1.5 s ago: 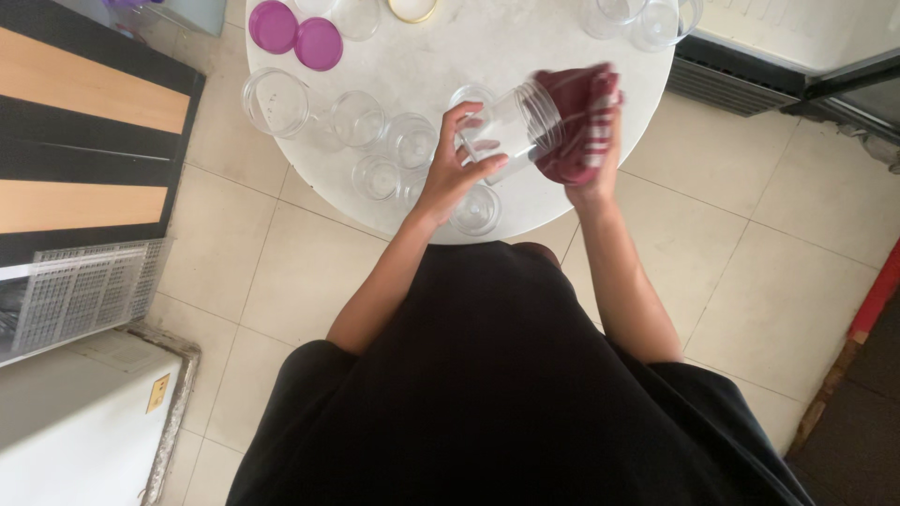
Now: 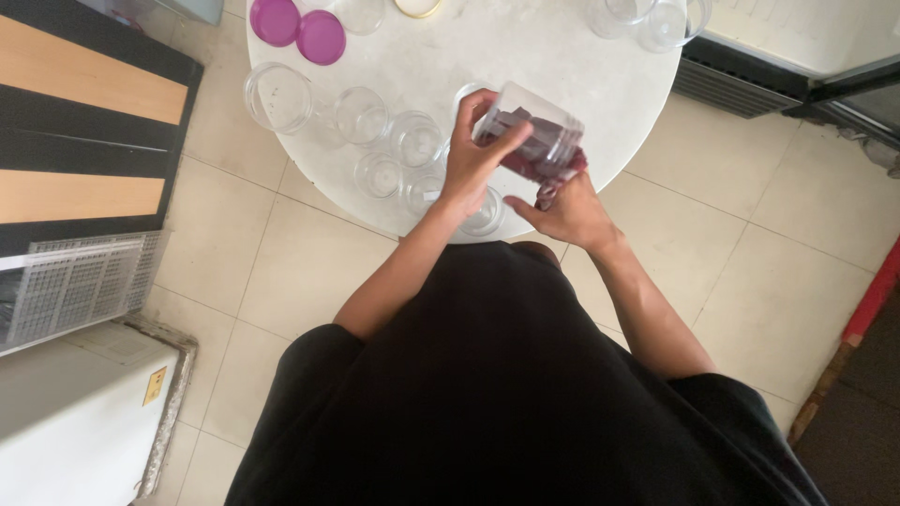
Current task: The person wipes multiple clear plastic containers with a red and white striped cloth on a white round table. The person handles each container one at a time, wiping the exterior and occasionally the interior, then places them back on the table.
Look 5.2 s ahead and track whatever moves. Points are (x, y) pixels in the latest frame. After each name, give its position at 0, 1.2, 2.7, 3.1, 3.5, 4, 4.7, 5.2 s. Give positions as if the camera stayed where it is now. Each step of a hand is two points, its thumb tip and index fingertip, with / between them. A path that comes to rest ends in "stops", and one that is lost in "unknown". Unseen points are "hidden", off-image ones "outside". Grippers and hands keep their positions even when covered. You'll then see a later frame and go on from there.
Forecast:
red and white striped cloth: (534, 152) (521, 156) (619, 232) (619, 167) (618, 138) (604, 138) (572, 138) (535, 105)
tall clear plastic jar: (529, 134) (521, 145) (582, 102) (633, 95) (649, 54) (645, 46) stops
short clear plastic jar: (472, 103) (472, 103) (472, 103) (472, 103) (472, 103) (472, 103) (472, 103) (517, 89)
left hand: (523, 128)/(499, 94) (499, 167)/(552, 122) (555, 77)/(572, 113) (595, 65)/(630, 113) (593, 64)/(580, 92) (551, 134)/(541, 111) (525, 105)/(519, 103) (499, 98)/(522, 82)
right hand: (512, 204)/(513, 158) (547, 217)/(525, 139) (631, 184)/(666, 146) (612, 121)/(671, 86) (626, 82)/(687, 59) (618, 112)/(627, 110) (623, 125)/(629, 107) (545, 171)/(530, 117)

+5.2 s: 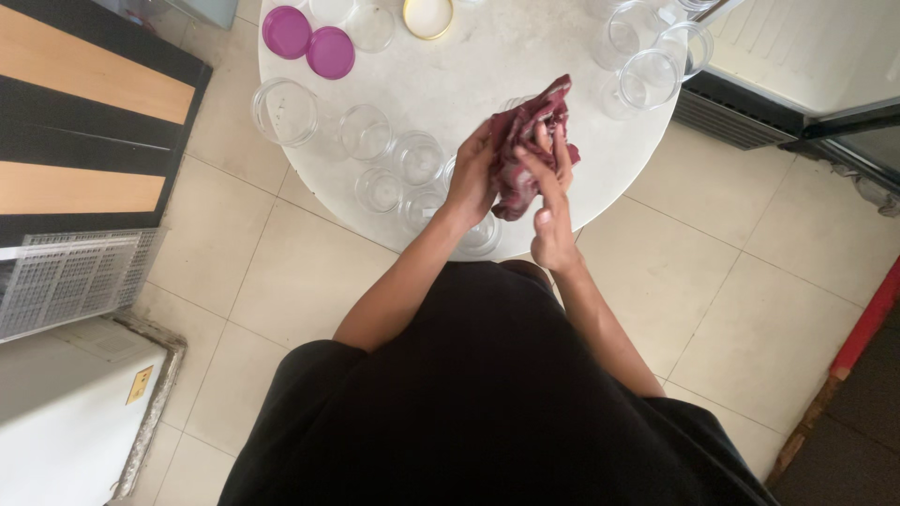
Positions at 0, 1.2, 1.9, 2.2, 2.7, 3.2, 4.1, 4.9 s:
red and white striped cloth: (529, 146) (484, 197) (493, 213) (495, 210) (527, 191) (505, 216) (506, 194) (491, 208)
short clear plastic jar: (512, 124) (464, 191) (460, 200) (464, 202) (478, 191) (471, 222) (468, 213) (470, 206)
left hand: (494, 132)/(518, 118) (453, 166)/(471, 191) (455, 150)/(443, 192) (461, 137)/(461, 194) (449, 124)/(461, 150) (430, 156)/(447, 174) (444, 199)/(453, 186) (443, 204)/(463, 178)
right hand: (536, 210)/(523, 156) (500, 220)/(481, 169) (495, 177)/(485, 197) (496, 173)/(495, 203) (551, 159)/(520, 156) (516, 180)/(512, 180) (542, 169)/(533, 168) (471, 233)/(473, 241)

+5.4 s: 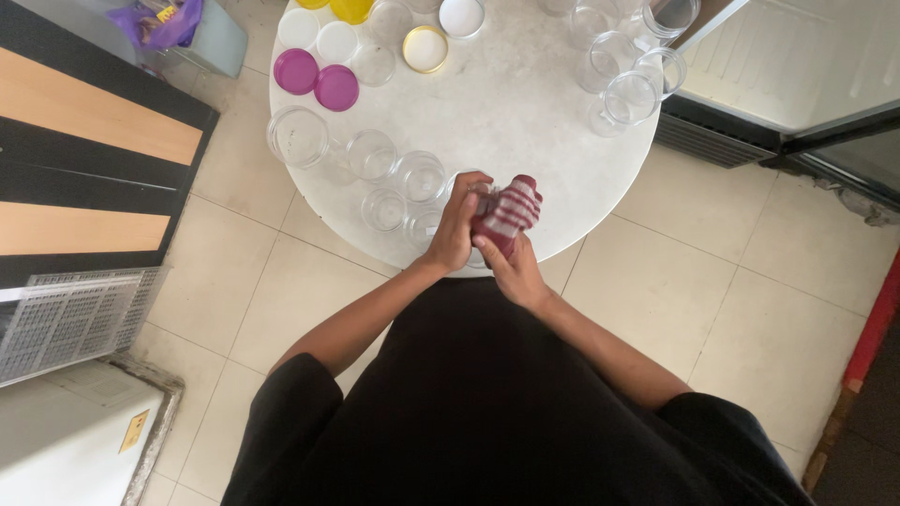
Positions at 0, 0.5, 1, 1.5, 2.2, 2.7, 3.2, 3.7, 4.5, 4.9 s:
red and white striped cloth: (508, 215) (503, 241) (515, 224) (523, 202) (554, 197) (528, 195) (550, 179) (557, 177) (561, 197) (545, 187)
short clear plastic jar: (487, 208) (494, 215) (505, 209) (503, 167) (516, 188) (508, 169) (506, 189) (498, 177) (509, 196) (498, 210)
left hand: (467, 195)/(486, 182) (477, 176)/(494, 192) (484, 220)/(490, 188) (502, 183)/(501, 129) (509, 242)/(534, 178) (500, 195)/(489, 137) (501, 235)/(528, 198) (499, 220)/(472, 155) (484, 195)/(502, 176) (499, 224)/(490, 203)
right hand: (477, 238)/(479, 239) (479, 268)/(480, 243) (500, 218)/(497, 204) (503, 243)/(500, 206) (530, 208)/(527, 199) (503, 209)/(503, 196) (549, 170)/(532, 178) (597, 157)/(564, 146) (554, 193)/(548, 175) (548, 182)/(540, 173)

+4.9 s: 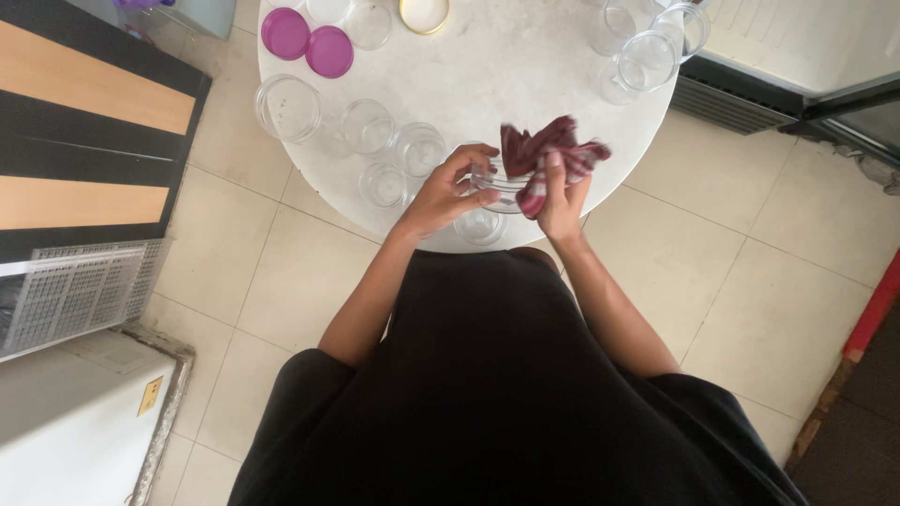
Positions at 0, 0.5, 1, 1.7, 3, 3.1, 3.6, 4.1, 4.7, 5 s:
red and white striped cloth: (548, 159) (500, 155) (551, 148) (593, 169) (646, 202) (644, 201) (605, 187) (573, 197) (526, 184) (412, 179)
short clear plastic jar: (498, 184) (477, 176) (525, 143) (584, 155) (644, 128) (622, 119) stops
tall clear plastic jar: (480, 222) (480, 222) (480, 222) (480, 222) (480, 222) (480, 222) (480, 222) (490, 213) (466, 178) (409, 193)
left hand: (498, 198)/(490, 176) (476, 173)/(480, 150) (521, 187)/(518, 181) (560, 202)/(563, 202) (597, 153)/(620, 145) (599, 146)/(629, 135) (547, 204)/(536, 195) (486, 240)/(498, 231) (476, 197)/(493, 186) (369, 163)/(408, 151)
right hand: (552, 154)/(543, 143) (491, 193)/(492, 146) (578, 147)/(541, 126) (628, 162)/(578, 141) (660, 198)/(658, 194) (659, 197)/(658, 193) (626, 189)/(617, 182) (594, 199)/(588, 194) (523, 229)/(536, 178) (385, 248)/(390, 176)

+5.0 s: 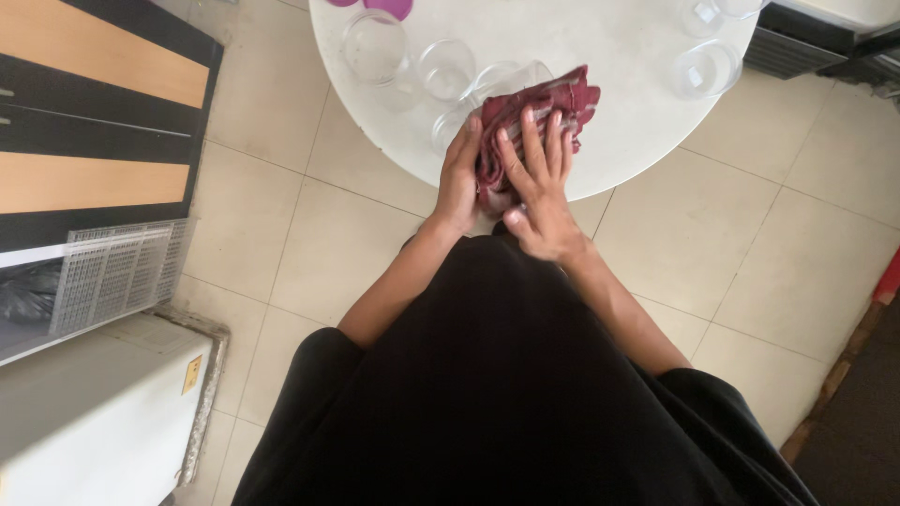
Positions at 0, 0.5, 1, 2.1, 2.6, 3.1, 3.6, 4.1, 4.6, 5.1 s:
red and white striped cloth: (532, 132) (471, 174) (469, 228) (588, 298) (573, 329) (575, 339) (587, 340) (567, 365) (549, 378) (578, 355)
tall clear plastic jar: (492, 157) (423, 169) (449, 232) (537, 293) (528, 305) (529, 311) (536, 317) (532, 311) (524, 306) (538, 323)
left hand: (469, 123)/(505, 109) (369, 150)/(401, 184) (445, 175)/(430, 220) (542, 230)/(524, 276) (526, 247)/(518, 291) (532, 256)/(519, 297) (545, 269)/(519, 306) (548, 274)/(541, 296) (520, 234)/(535, 285) (534, 264)/(529, 311)
right hand: (504, 207)/(502, 132) (484, 170)/(480, 119) (469, 218)/(486, 171) (619, 289)/(618, 226) (597, 318)/(592, 251) (589, 328)/(592, 260) (619, 327)/(607, 265) (569, 375)/(587, 315) (541, 404)/(530, 374) (583, 351)/(612, 287)

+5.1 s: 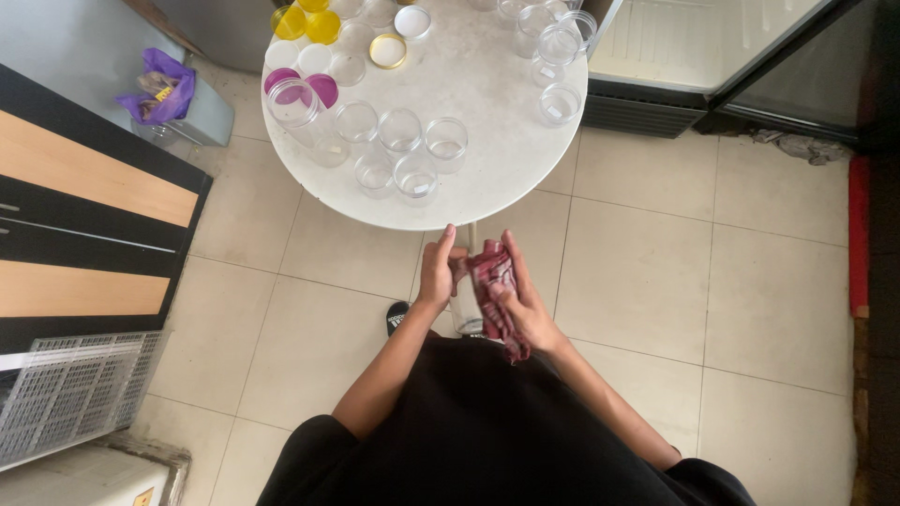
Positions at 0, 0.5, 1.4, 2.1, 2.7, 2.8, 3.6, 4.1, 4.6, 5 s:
red and white striped cloth: (496, 295) (486, 297) (482, 304) (490, 288) (508, 303) (505, 305) (503, 291) (538, 247) (501, 239) (510, 233)
tall clear plastic jar: (471, 297) (473, 293) (473, 291) (478, 287) (478, 285) (473, 281) (479, 268) (497, 240) (476, 244) (469, 249)
left hand: (445, 227)/(456, 278) (469, 239)/(471, 273) (471, 247)/(468, 280) (462, 240)/(465, 276) (465, 239)/(450, 271) (464, 238)/(455, 271) (451, 214)/(447, 252) (489, 247)/(512, 242) (462, 249)/(499, 227) (481, 262)/(484, 276)
right hand: (495, 285)/(510, 233) (477, 307)/(487, 251) (481, 299)/(501, 245) (475, 293)/(495, 239) (506, 244)/(470, 262) (504, 253)/(471, 268) (508, 237)/(468, 250) (533, 231)/(530, 209) (474, 261)/(468, 214) (456, 224)/(460, 210)

